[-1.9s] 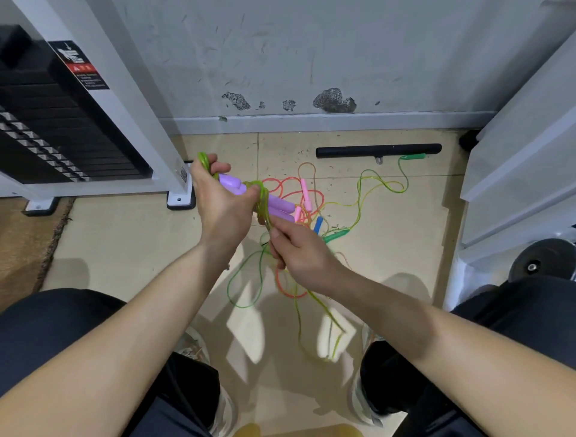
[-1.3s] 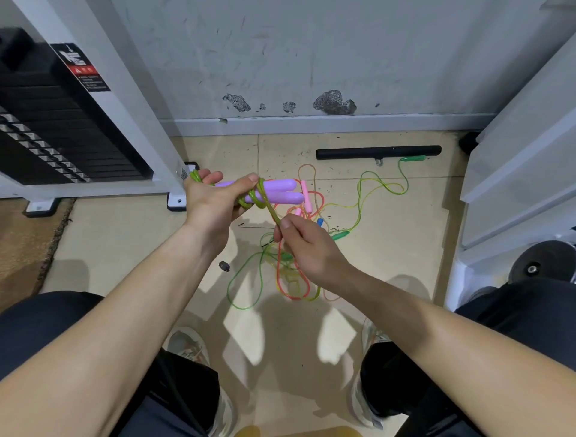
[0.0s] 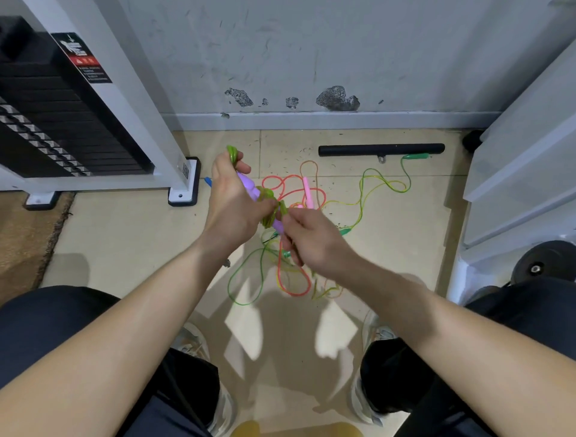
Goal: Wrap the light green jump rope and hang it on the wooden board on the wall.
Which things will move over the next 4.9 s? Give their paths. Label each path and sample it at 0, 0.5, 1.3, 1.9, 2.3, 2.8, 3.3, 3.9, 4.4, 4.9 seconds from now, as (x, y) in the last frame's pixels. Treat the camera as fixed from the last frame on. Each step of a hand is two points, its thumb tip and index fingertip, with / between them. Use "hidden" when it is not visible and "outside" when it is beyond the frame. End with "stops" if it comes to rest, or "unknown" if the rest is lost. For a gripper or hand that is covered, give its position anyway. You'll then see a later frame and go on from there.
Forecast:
light green jump rope with purple handles: (266, 203) (275, 202) (271, 193) (285, 234) (277, 224) (278, 200) (269, 193) (273, 207) (274, 216) (272, 202)
left hand: (274, 199)/(244, 160) (278, 190)/(234, 173) (269, 181)/(256, 182) (293, 228)/(283, 182) (288, 223)/(268, 169) (272, 186)/(235, 173) (269, 177)/(227, 179) (272, 190)/(253, 185) (277, 201)/(249, 162) (274, 188)/(234, 152)
right hand: (287, 216)/(285, 238) (285, 225)/(281, 203) (283, 223)/(276, 235) (301, 225)/(308, 229) (305, 210)/(301, 229) (291, 225)/(282, 195) (277, 230)/(274, 211) (295, 224)/(310, 236) (313, 213)/(303, 225) (300, 209)/(289, 199)

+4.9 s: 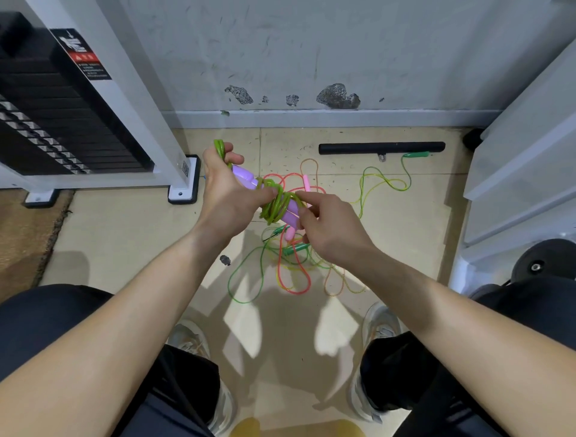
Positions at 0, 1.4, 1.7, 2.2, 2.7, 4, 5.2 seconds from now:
light green jump rope with purple handles: (273, 200) (268, 196) (270, 200) (278, 214) (274, 221) (276, 209) (289, 249)
left hand: (275, 186)/(235, 149) (260, 175)/(231, 168) (266, 182)/(236, 176) (279, 194)/(266, 179) (276, 201)/(271, 169) (273, 190)/(269, 150) (309, 203)/(306, 196)
right hand: (301, 207)/(290, 197) (305, 197)/(304, 189) (307, 207)/(318, 194) (318, 238)/(323, 210) (311, 256)/(319, 228) (301, 224)/(311, 217) (305, 217)/(313, 204)

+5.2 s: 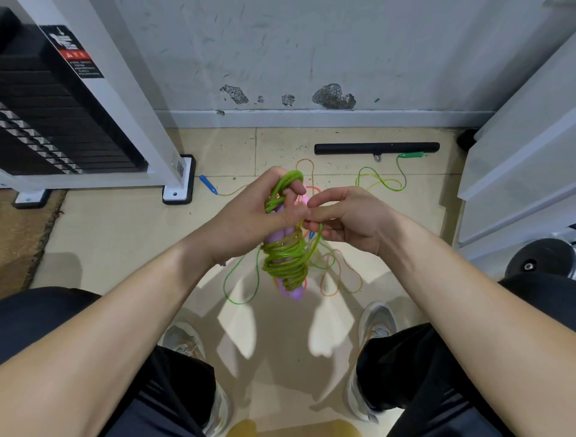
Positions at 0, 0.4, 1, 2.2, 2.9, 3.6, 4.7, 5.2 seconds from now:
light green jump rope with purple handles: (285, 250) (286, 249) (283, 252) (268, 194) (269, 184) (256, 173) (262, 183) (256, 176)
left hand: (306, 204)/(302, 197) (265, 165)/(272, 186) (261, 157)/(260, 194) (265, 176)/(240, 181) (294, 196)/(253, 167) (282, 179)/(237, 156) (277, 179)/(295, 194) (269, 173)/(286, 188)
right hand: (302, 217)/(310, 205) (299, 200)/(313, 195) (296, 204)/(305, 210) (308, 187)/(298, 177) (291, 195)/(291, 202) (314, 176)/(321, 207) (273, 223)/(263, 206) (264, 203)/(261, 211)

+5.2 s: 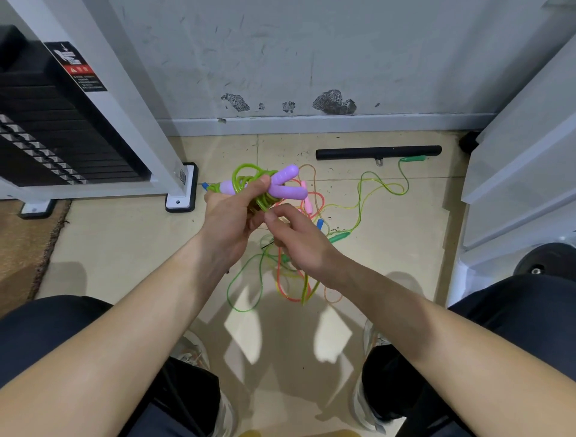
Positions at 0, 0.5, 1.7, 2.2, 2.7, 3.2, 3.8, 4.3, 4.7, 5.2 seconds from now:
light green jump rope with purple handles: (257, 187) (251, 188) (266, 190) (268, 193) (258, 192) (279, 213) (292, 233) (311, 260) (324, 275) (305, 272)
left hand: (270, 183)/(287, 197) (261, 188)/(222, 176) (271, 185)/(295, 191) (267, 185)/(287, 206) (253, 184)/(274, 194) (281, 213)/(276, 181) (301, 251)/(294, 182) (312, 282)/(324, 213) (336, 240)/(327, 234) (291, 216)/(299, 226)
right hand: (265, 213)/(263, 221) (274, 204)/(264, 199) (294, 194)/(286, 199) (297, 202)/(307, 208) (293, 214)/(294, 231) (297, 219)/(290, 223) (306, 220)/(290, 214) (312, 192)/(302, 196) (326, 175)/(317, 196) (301, 180)/(295, 189)

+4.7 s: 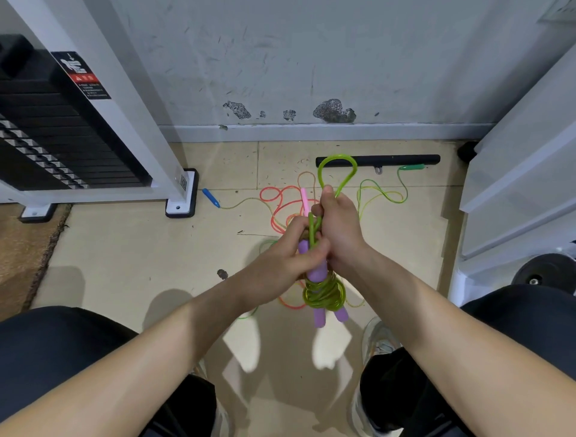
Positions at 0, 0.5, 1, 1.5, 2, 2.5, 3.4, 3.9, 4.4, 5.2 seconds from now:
light green jump rope with purple handles: (322, 284) (304, 281) (297, 273) (289, 271) (300, 259) (300, 263) (302, 259) (299, 265) (302, 273) (287, 269)
left hand: (334, 250)/(326, 243) (290, 225)/(298, 234) (266, 204)/(278, 220) (256, 195)/(283, 220) (256, 201)/(285, 211) (271, 213)/(289, 212) (277, 215)/(290, 214) (283, 223)/(278, 219) (281, 228)/(279, 218) (254, 212)/(265, 211)
right hand: (325, 185)/(316, 205) (301, 190)/(295, 198) (308, 178)/(320, 209) (310, 186)/(324, 212) (310, 194)/(307, 218) (303, 201)/(298, 199) (285, 208)/(289, 210) (291, 211)/(290, 209) (289, 214)/(287, 215) (287, 216)/(273, 214)

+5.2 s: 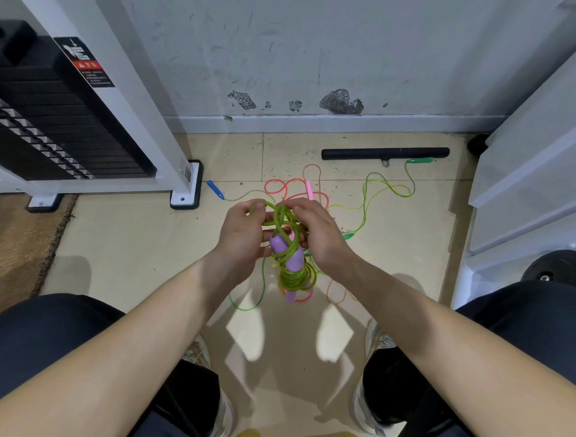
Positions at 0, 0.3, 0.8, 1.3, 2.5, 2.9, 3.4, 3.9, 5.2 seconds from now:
light green jump rope with purple handles: (292, 261) (290, 267) (286, 267) (280, 278) (292, 291) (283, 276) (305, 197) (308, 40) hidden
left hand: (259, 203)/(270, 203) (269, 197)/(276, 215) (271, 191)/(284, 210) (286, 198)/(306, 218) (312, 266)/(318, 277) (313, 256)/(317, 252) (304, 157)/(300, 146) outside unknown
right hand: (293, 208)/(279, 206) (271, 204)/(276, 226) (276, 222)/(275, 235) (286, 197)/(286, 207) (309, 180)/(303, 195) (300, 170)/(295, 187) (304, 118)/(298, 133) outside unknown

